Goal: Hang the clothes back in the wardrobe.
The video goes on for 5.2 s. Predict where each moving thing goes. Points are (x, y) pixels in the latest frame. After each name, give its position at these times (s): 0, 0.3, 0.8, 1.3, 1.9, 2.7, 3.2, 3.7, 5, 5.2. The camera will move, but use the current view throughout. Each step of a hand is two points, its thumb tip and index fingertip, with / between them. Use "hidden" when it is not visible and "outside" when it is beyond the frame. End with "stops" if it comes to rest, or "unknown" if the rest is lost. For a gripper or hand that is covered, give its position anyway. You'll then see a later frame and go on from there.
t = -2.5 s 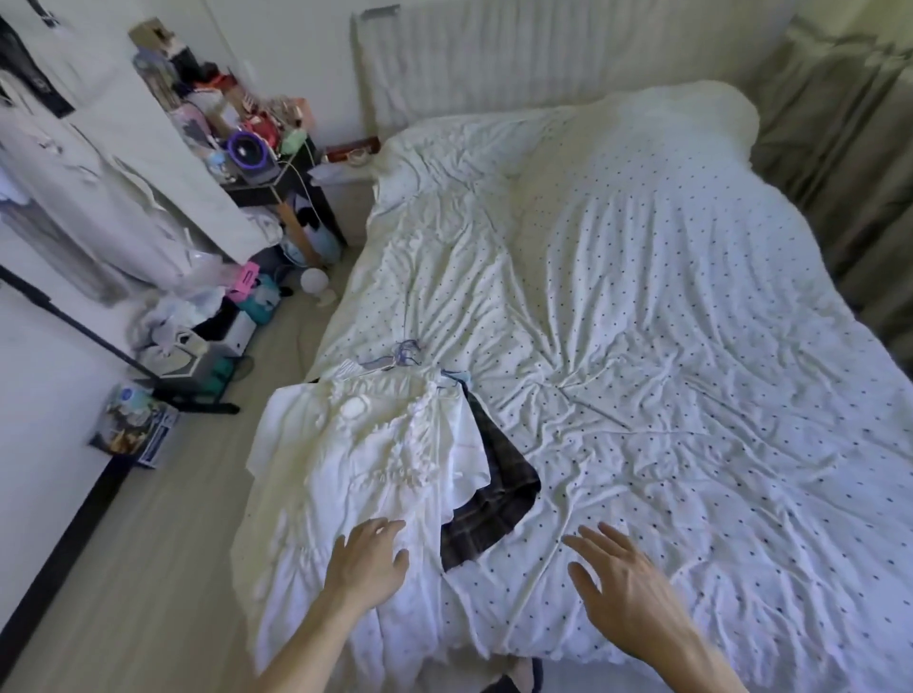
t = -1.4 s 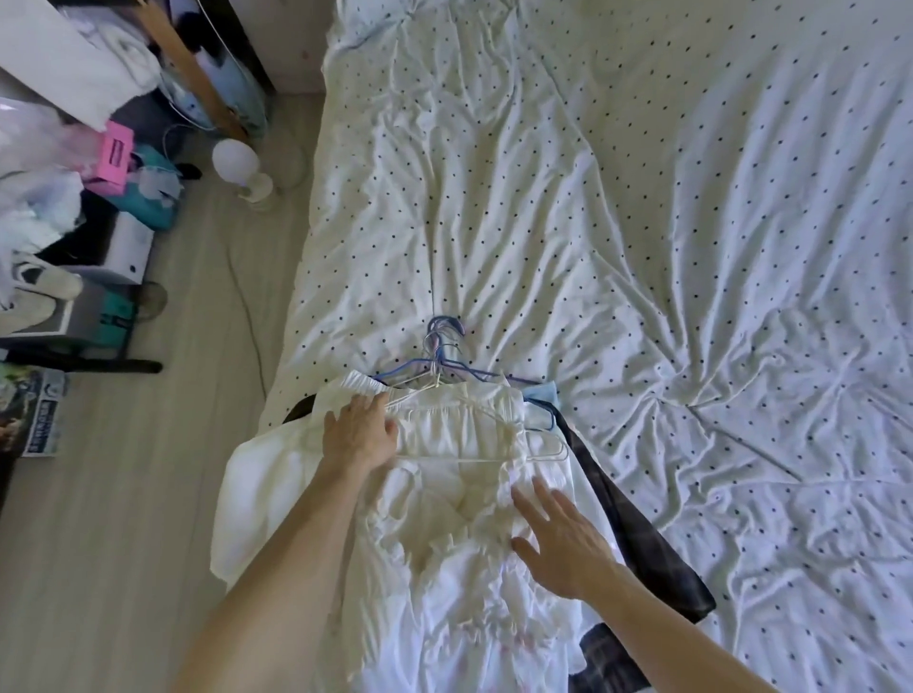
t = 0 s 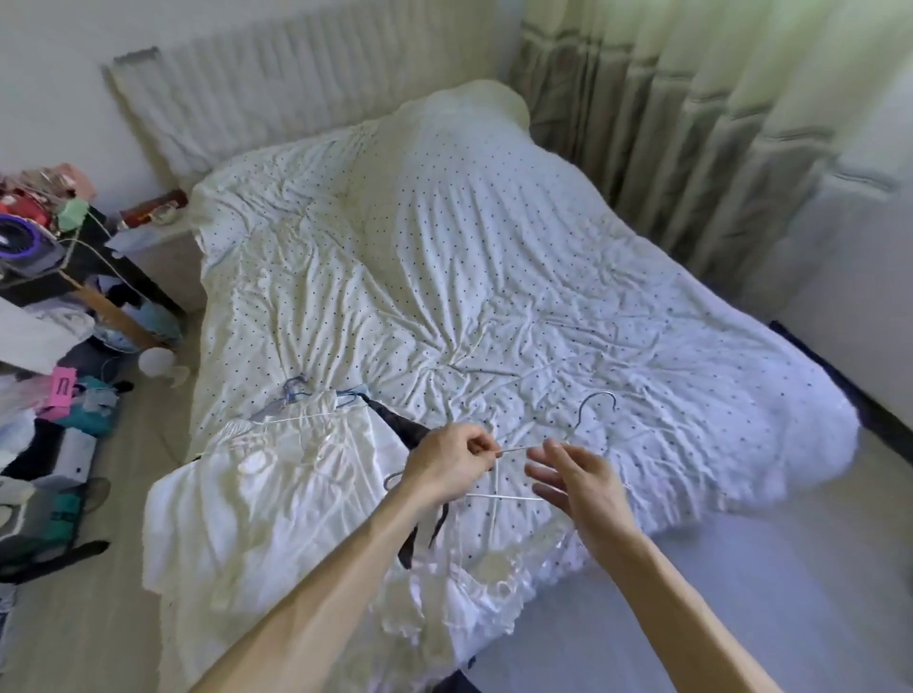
white ruffled top on wire hanger: (456, 593) (610, 589) outside outside outside outside hidden hidden hidden hidden
left hand: (497, 453)/(500, 455) (747, 461)/(753, 464) outside unknown
right hand: (546, 440)/(535, 452) (829, 465)/(803, 475) outside outside outside unknown

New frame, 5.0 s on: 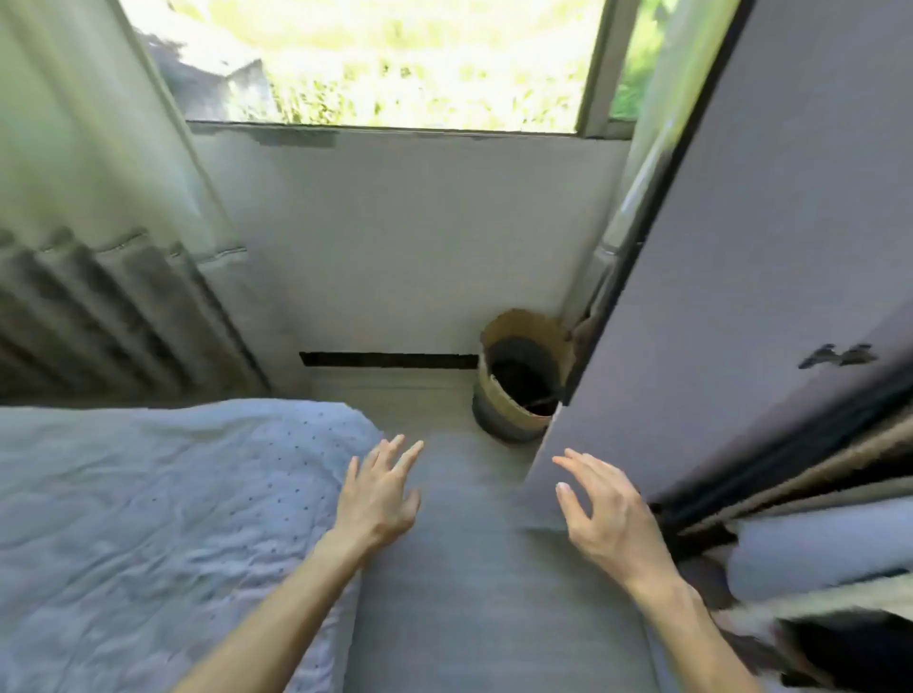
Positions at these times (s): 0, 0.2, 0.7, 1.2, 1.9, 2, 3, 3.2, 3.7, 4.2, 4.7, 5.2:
cream strappy dress on white hanger: hidden hidden outside outside outside outside hidden hidden outside (397, 685) (580, 538) (693, 557)
left hand: (417, 487)/(418, 440) (246, 571)/(238, 528) outside outside outside outside unknown
right hand: (559, 492)/(556, 462) (393, 518)/(384, 490) outside outside outside outside outside outside outside (509, 503)/(493, 496) (735, 496)/(701, 502) outside

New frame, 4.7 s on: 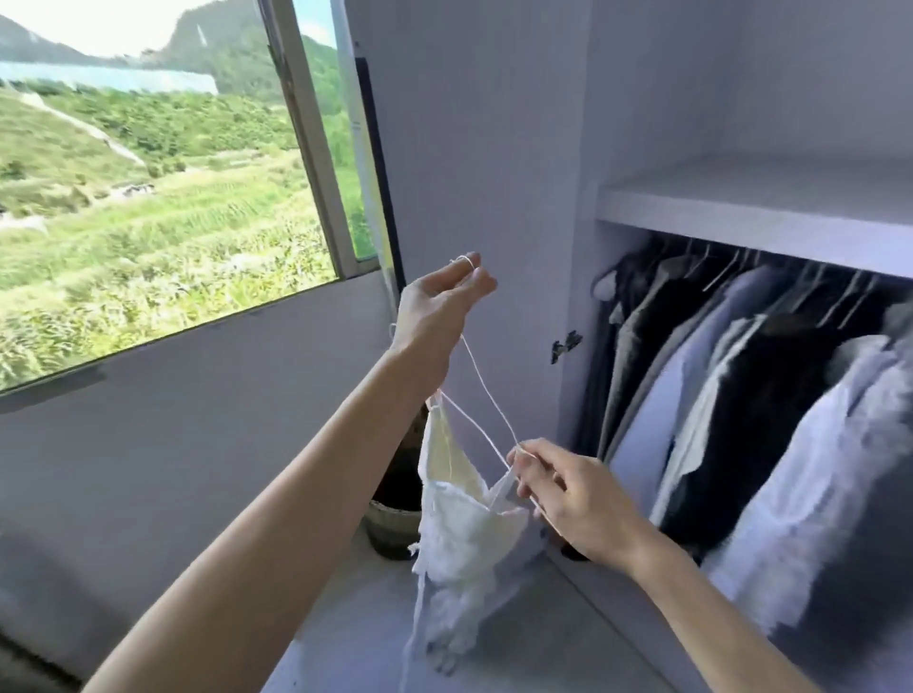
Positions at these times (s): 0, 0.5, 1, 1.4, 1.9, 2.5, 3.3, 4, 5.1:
cream strappy dress on white hanger: (464, 543) (531, 507) (612, 458) (637, 521) (675, 550) outside (896, 453) outside outside
left hand: (488, 274)/(482, 264) (528, 387)/(478, 365) (594, 463)/(582, 466) (584, 480)/(582, 493) (699, 464)/(708, 448) outside outside outside (899, 410)/outside
right hand: (515, 453)/(510, 469) (640, 321)/(613, 348) outside/(891, 347) outside (901, 676)/(866, 685) outside outside outside outside

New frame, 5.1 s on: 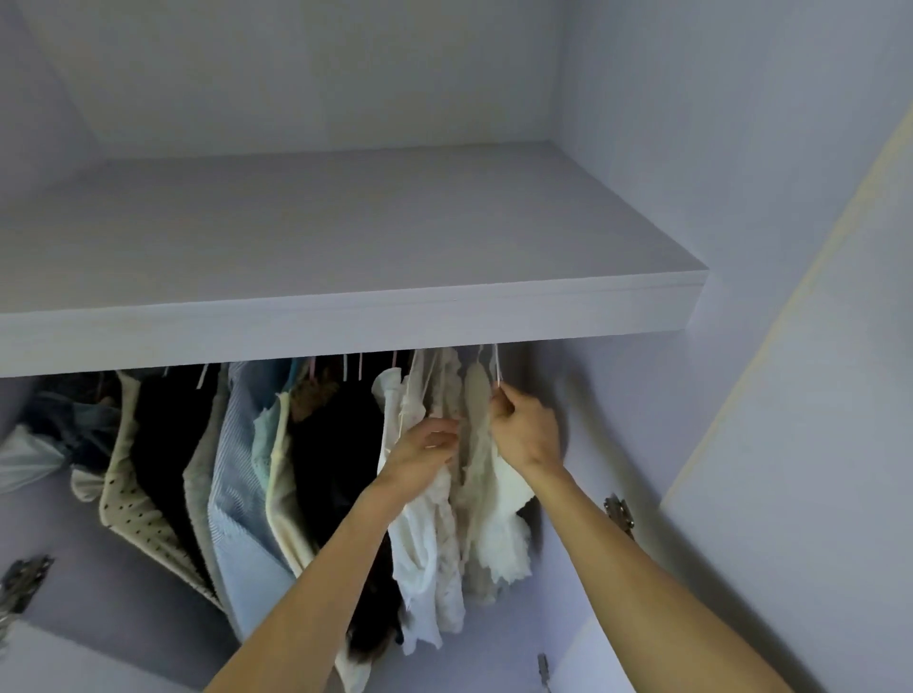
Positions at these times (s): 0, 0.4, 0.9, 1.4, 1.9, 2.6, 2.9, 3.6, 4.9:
cream strappy dress on white hanger: (495, 500) (486, 517) (469, 526) (464, 499) stops
left hand: (448, 449)/(461, 426) (289, 395)/(257, 323) (266, 398)/(211, 309) outside unknown
right hand: (499, 393)/(492, 384) (447, 416)/(452, 381) (432, 435)/(443, 394) outside unknown

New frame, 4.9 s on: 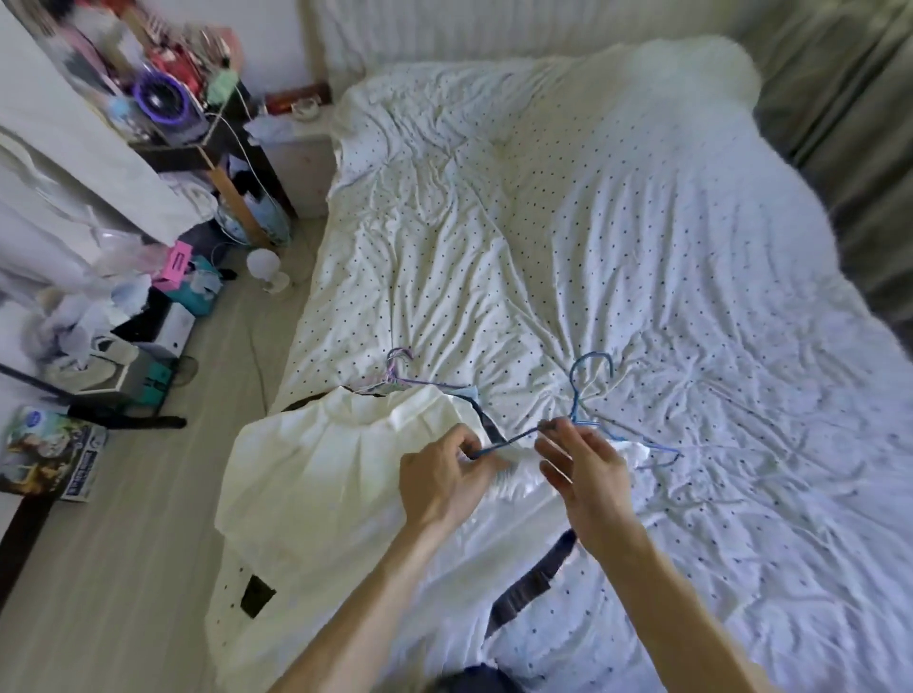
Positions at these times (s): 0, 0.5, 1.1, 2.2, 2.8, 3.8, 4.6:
long white skirt on blue hanger: (464, 572) outside outside outside outside hidden hidden
left hand: (502, 449)/(481, 452) outside unknown

